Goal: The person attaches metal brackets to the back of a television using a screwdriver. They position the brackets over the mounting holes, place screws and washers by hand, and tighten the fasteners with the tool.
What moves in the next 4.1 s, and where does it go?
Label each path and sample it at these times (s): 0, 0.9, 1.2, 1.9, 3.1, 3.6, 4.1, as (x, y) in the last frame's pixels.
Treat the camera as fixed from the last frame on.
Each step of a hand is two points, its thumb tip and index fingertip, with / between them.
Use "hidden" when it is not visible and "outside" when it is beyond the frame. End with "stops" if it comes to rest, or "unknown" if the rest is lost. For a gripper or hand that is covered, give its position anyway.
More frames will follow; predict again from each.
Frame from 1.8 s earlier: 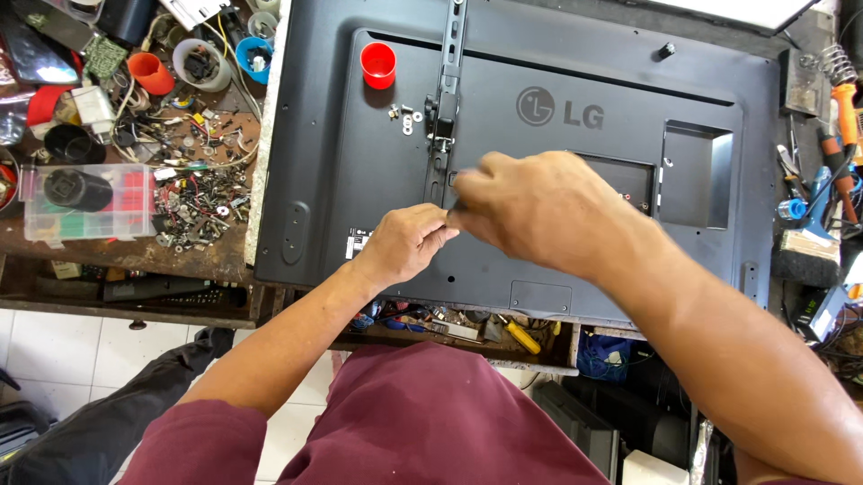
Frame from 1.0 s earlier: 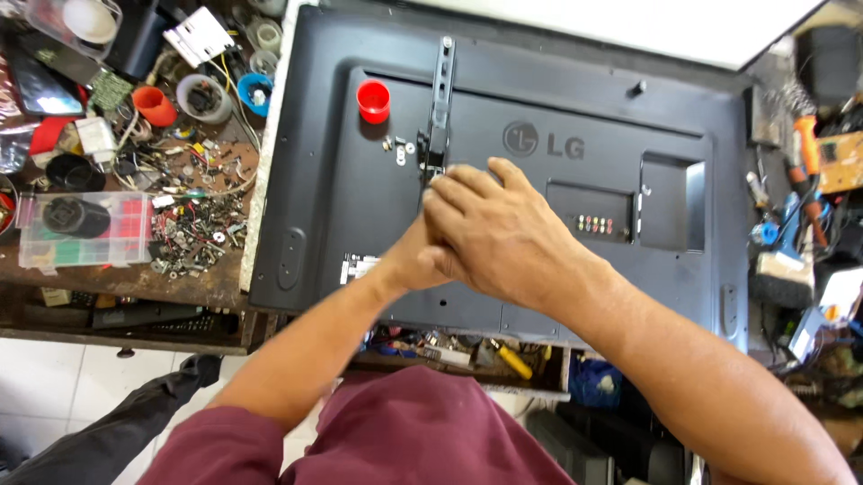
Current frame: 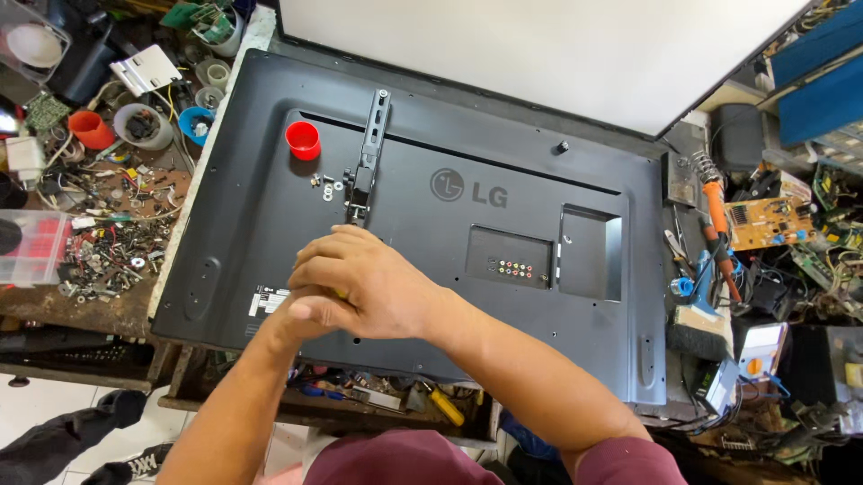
yellow and black screwdriver: (340, 291) (399, 15) (396, 25) (396, 23) (485, 155) (476, 318) (471, 419)
left hand: (384, 304)/(380, 296) (391, 79)/(381, 87) (391, 78)/(383, 84) (388, 73)/(380, 82) (432, 165)/(430, 163) unknown
right hand: (289, 307)/(297, 276) (385, 1)/outside outside outside (516, 133)/(525, 115) (546, 456)/(526, 432) outside

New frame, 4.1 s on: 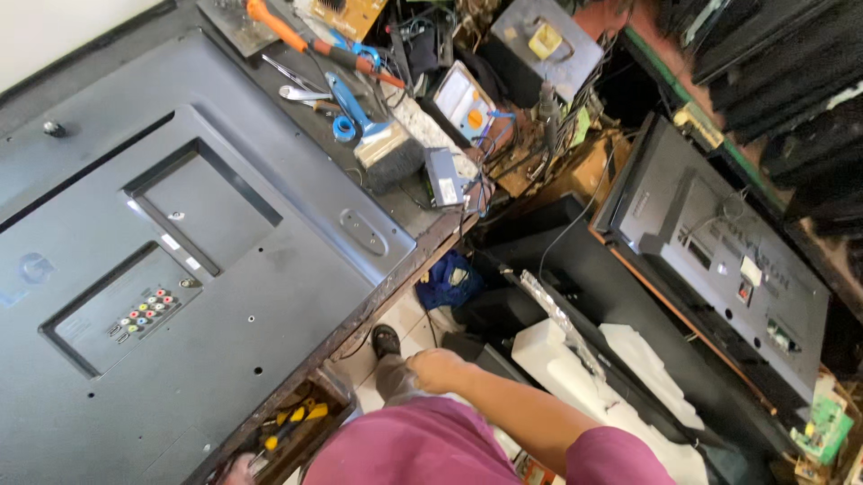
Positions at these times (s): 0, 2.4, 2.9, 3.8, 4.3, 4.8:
black metal mounting bracket: hidden (371, 91) (367, 125) (349, 282) (273, 318) (311, 292)
blue-handled paintbrush: (375, 136) (375, 136) (375, 136) (375, 136) (384, 133) (406, 126)

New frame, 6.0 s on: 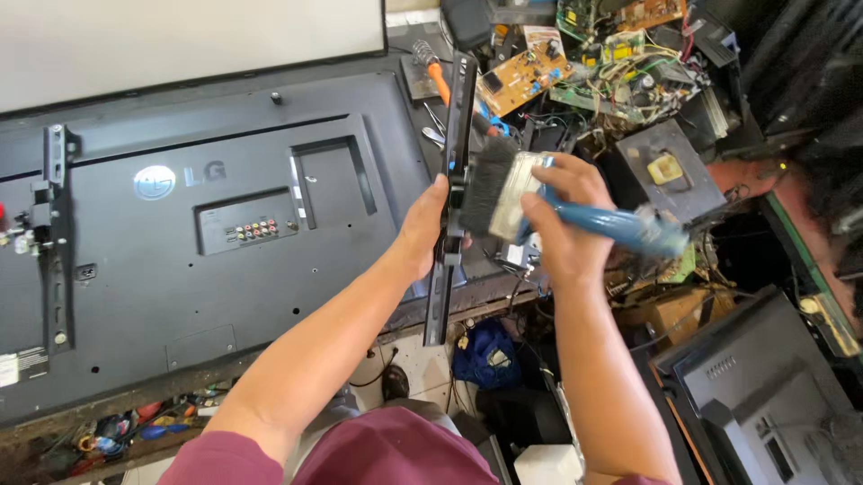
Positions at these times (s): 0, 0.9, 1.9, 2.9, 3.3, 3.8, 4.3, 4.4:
black metal mounting bracket: (452, 202) (490, 187) (426, 270) (237, 314) (270, 268) (287, 169) stops
blue-handled paintbrush: (553, 206) (570, 266) (579, 121) (468, 212) (462, 202) stops
left hand: (447, 181)/(460, 204) (470, 159)/(500, 182) (427, 233)/(436, 256) (279, 304)/(281, 304) (275, 265)/(269, 270) (268, 173)/(268, 165) (269, 230)/(269, 218) (266, 254)/(262, 237)
right hand: (510, 211)/(519, 189) (552, 251)/(555, 233) (534, 109)/(546, 88) (442, 218)/(457, 196) (289, 305)/(290, 261) (272, 202)/(297, 188) (322, 203)/(329, 197) (335, 204)/(336, 201)

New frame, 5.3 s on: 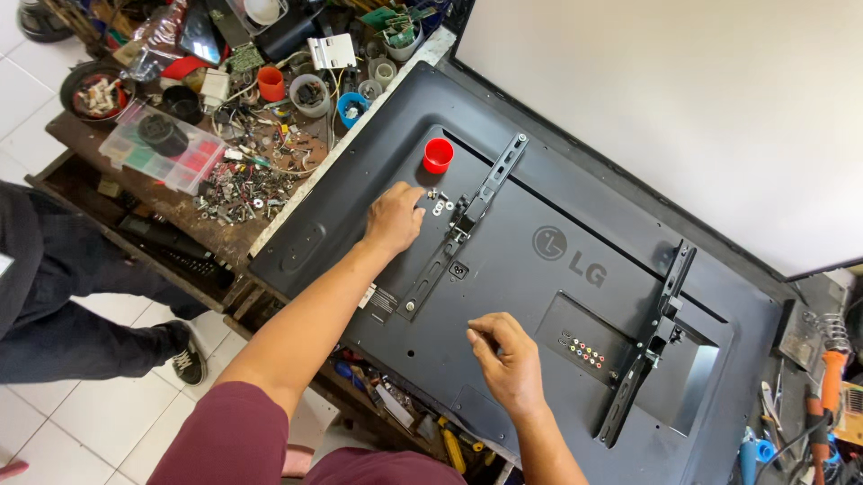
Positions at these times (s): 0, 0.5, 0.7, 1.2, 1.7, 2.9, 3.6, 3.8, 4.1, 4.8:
black metal mounting bracket: (650, 342) (650, 342) (650, 342) (650, 342) (650, 342) (650, 342) (650, 342) (650, 342) (650, 342) (634, 349)
small silver screw: (430, 194) (428, 202) (417, 211) (397, 207) (395, 210) (445, 290) (567, 369) (628, 385) (690, 355) (712, 252)
small metal washer: (438, 207) (438, 207) (438, 207) (438, 207) (438, 207) (450, 295) (566, 370) (625, 386) (685, 355) (708, 254)
left hand: (421, 213)/(422, 198) (426, 204)/(429, 206) (418, 211)/(423, 209) (397, 204)/(402, 201) (393, 204)/(401, 201) (443, 285)/(448, 285) (566, 372)/(562, 367) (624, 389)/(618, 384) (680, 356)/(674, 351) (692, 258)/(681, 239)
right hand: (474, 335)/(471, 332) (469, 307)/(467, 304) (445, 233)/(442, 230) (442, 221)/(435, 207) (435, 216)/(432, 208) (451, 298)/(455, 293) (568, 379)/(567, 370) (622, 395)/(622, 383) (678, 362)/(684, 352) (713, 257)/(713, 249)

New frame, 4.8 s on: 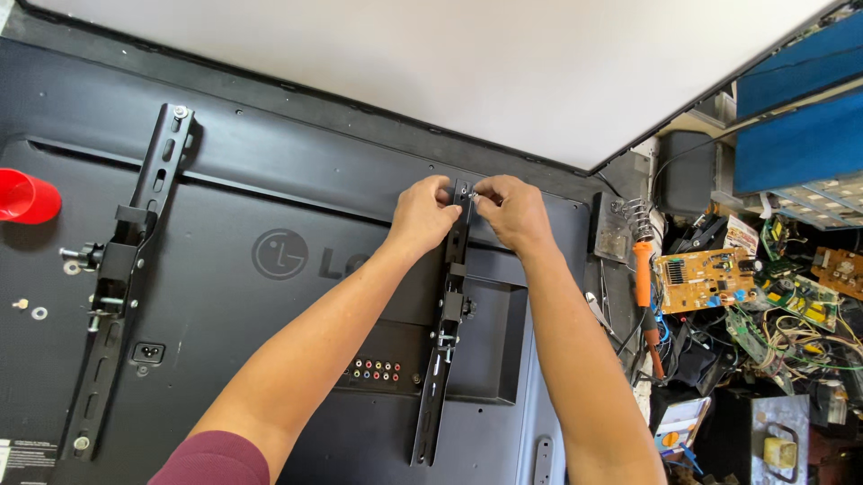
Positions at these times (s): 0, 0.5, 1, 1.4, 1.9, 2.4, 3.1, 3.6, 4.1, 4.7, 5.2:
yellow and black screwdriver: hidden hidden hidden hidden hidden hidden hidden hidden hidden outside (592, 192)
left hand: (458, 207)/(446, 183) (460, 209)/(453, 183) (461, 206)/(456, 181) (464, 207)/(458, 182) (464, 207)/(459, 182) (467, 209)/(464, 184) (433, 283)/(430, 259) outside outside outside (501, 209)/(486, 212)
right hand: (479, 199)/(478, 188) (473, 189)/(471, 183) (468, 193)/(471, 188) (470, 193)/(469, 187) (471, 196)/(473, 187) (470, 193)/(475, 179) outside outside outside/(334, 461) outside (595, 160)/(622, 129)

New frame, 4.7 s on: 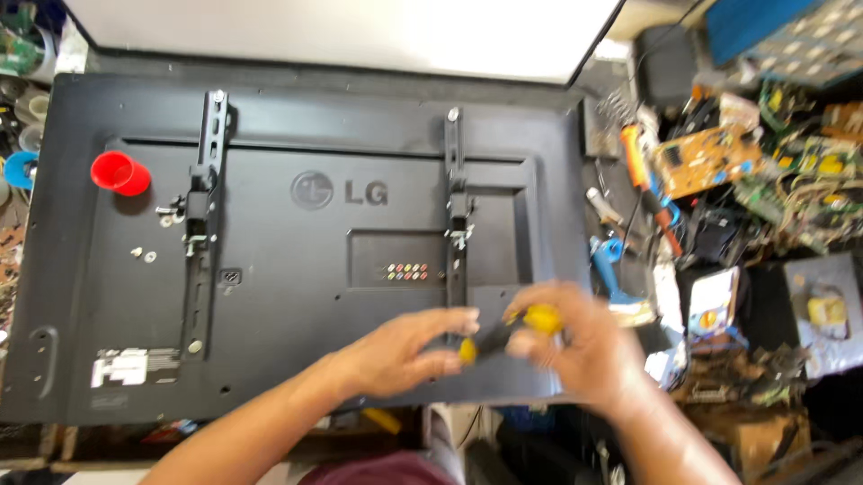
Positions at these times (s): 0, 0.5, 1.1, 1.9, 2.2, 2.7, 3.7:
yellow and black screwdriver: (494, 338) (505, 16) (486, 27) (494, 19) (500, 23) (486, 25) (484, 24)
black metal mounting bracket: (457, 218) (457, 218) (457, 218) (457, 218) (461, 222) (456, 238) (461, 231)
left hand: (455, 359)/(469, 318) (471, 98)/(459, 104) (460, 103)/(453, 108) (483, 68)/(470, 75) (475, 117)/(452, 104) (446, 142)/(441, 121) (441, 138)/(445, 127)
right hand: (503, 344)/(504, 311) outside (476, 4)/outside (497, 15)/outside (505, 23)/outside (485, 19)/outside (480, 5)/outside

